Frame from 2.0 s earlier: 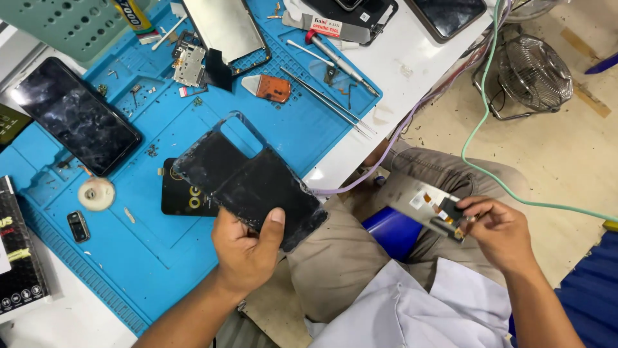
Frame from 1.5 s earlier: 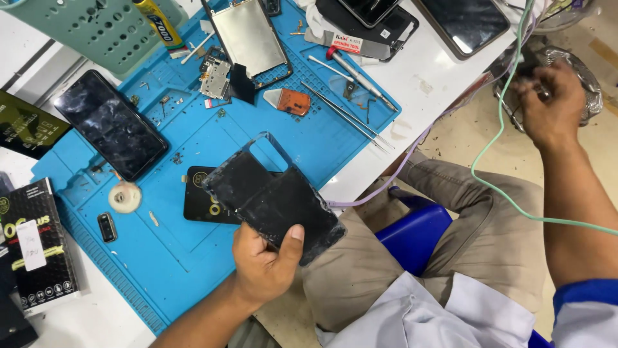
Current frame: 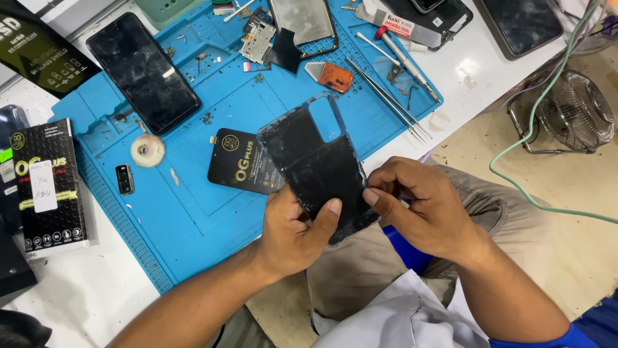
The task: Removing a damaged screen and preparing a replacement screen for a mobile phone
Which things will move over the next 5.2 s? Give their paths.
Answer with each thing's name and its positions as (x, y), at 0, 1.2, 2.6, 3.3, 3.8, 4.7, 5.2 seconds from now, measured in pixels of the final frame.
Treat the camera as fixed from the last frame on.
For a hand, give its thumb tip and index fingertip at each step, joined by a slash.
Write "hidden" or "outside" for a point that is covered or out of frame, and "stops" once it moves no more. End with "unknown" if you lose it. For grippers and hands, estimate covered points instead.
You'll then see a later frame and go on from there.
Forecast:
black phone back cover: (319, 168) (333, 176) (332, 182) (337, 186) (339, 188) stops
left hand: (329, 198)/(331, 189) (333, 203)/(336, 199) (331, 201)/(338, 190) (342, 213)/(337, 207) (343, 214)/(340, 201) (341, 212)/(337, 207) (347, 216)/(340, 209)
right hand: (369, 191)/(364, 187) (368, 171)/(364, 176) (372, 177)/(364, 182) (378, 180)/(376, 189) (382, 177)/(375, 181) (400, 177)/(401, 194) (376, 183)/(380, 193)

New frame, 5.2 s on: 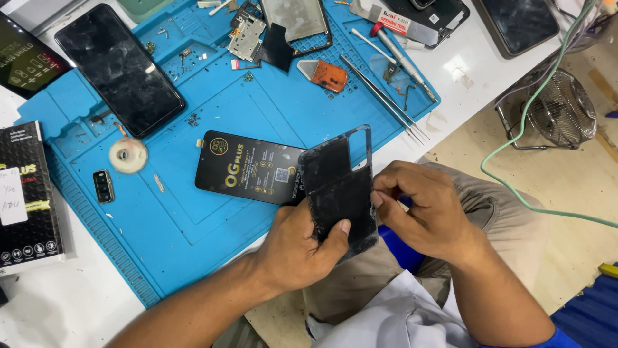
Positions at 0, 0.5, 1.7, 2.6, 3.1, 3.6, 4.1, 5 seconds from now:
left hand: (343, 224)/(336, 217) (345, 227)/(340, 215) (342, 226)/(334, 215) (342, 225)/(335, 212) (341, 227)/(333, 215) (340, 223)/(333, 212) (338, 220)/(334, 200) (341, 224)/(333, 213)
right hand: (374, 190)/(379, 201) (391, 187)/(383, 195) (377, 195)/(375, 197) (378, 191)/(373, 204) (381, 191)/(374, 201) (391, 184)/(386, 188) (377, 200)/(373, 198) (381, 194)/(373, 200)

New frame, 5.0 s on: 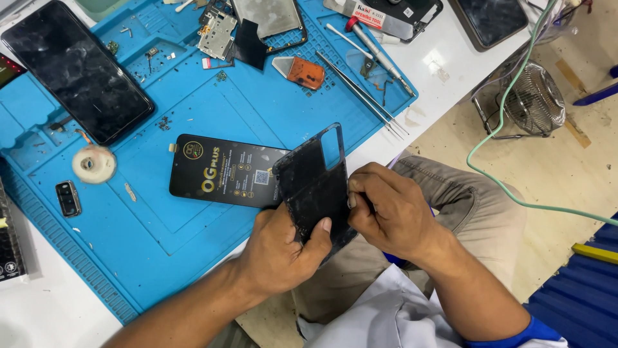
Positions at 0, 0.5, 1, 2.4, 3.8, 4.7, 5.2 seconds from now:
right hand: (363, 191)/(355, 198) (368, 192)/(358, 203) (368, 197)/(359, 203) (361, 201)/(360, 203) (366, 220)/(369, 213) (363, 198)/(358, 200) (359, 199)/(356, 206)

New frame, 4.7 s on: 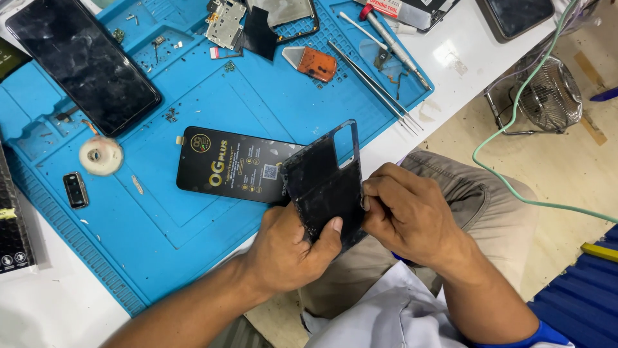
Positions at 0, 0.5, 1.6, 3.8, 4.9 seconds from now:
black phone back cover: (323, 189) (322, 185) (319, 184) (297, 190) (310, 181)
left hand: (334, 223)/(323, 215) (331, 219)/(324, 205) (330, 218)/(321, 209) (314, 217)/(301, 210) (329, 216)/(323, 203)
right hand: (373, 195)/(368, 197) (370, 196)/(367, 203) (376, 194)/(366, 204) (428, 285)/(405, 277) (363, 192)/(364, 194)

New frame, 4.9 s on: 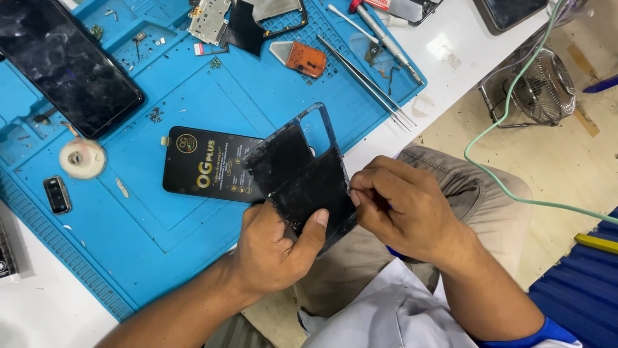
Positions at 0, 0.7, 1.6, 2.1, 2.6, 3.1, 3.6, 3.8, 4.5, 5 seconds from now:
left hand: (323, 214)/(316, 201) (322, 214)/(315, 202) (323, 215)/(317, 204) (319, 210)/(315, 189) (320, 210)/(318, 186) (323, 212)/(315, 208) (319, 211)/(312, 186) (320, 211)/(315, 195) (323, 215)/(315, 201) (317, 211)/(311, 190)
right hand: (357, 188)/(358, 191) (364, 185)/(358, 198) (364, 189)/(360, 191) (385, 185)/(384, 199) (360, 193)/(360, 197) (367, 193)/(361, 196) (365, 192)/(357, 203) (361, 197)/(357, 202) (368, 192)/(359, 196) (389, 199)/(384, 212)

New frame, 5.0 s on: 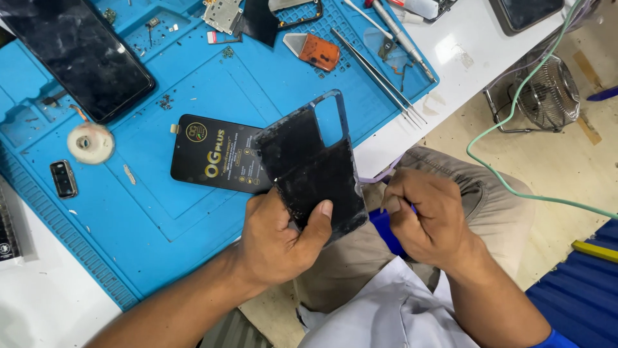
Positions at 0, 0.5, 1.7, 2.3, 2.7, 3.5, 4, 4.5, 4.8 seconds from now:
black phone back cover: (311, 169) (310, 168) (313, 170) (317, 172) (298, 160) (312, 168) (309, 172) (326, 187) (339, 193)
left hand: (326, 206)/(321, 184) (326, 203)/(321, 186) (328, 205)/(321, 185) (330, 207)/(322, 195) (319, 194)/(311, 188) (326, 198)/(323, 186) (322, 198)/(322, 192) (331, 216)/(322, 210) (336, 227)/(335, 204)
right hand: (399, 197)/(393, 209) (367, 199)/(366, 194) (375, 200)/(370, 206) (374, 194)/(370, 201) (375, 179)/(373, 192) (377, 193)/(372, 195) (396, 191)/(385, 197) (380, 177)/(372, 162) (379, 163)/(381, 176)

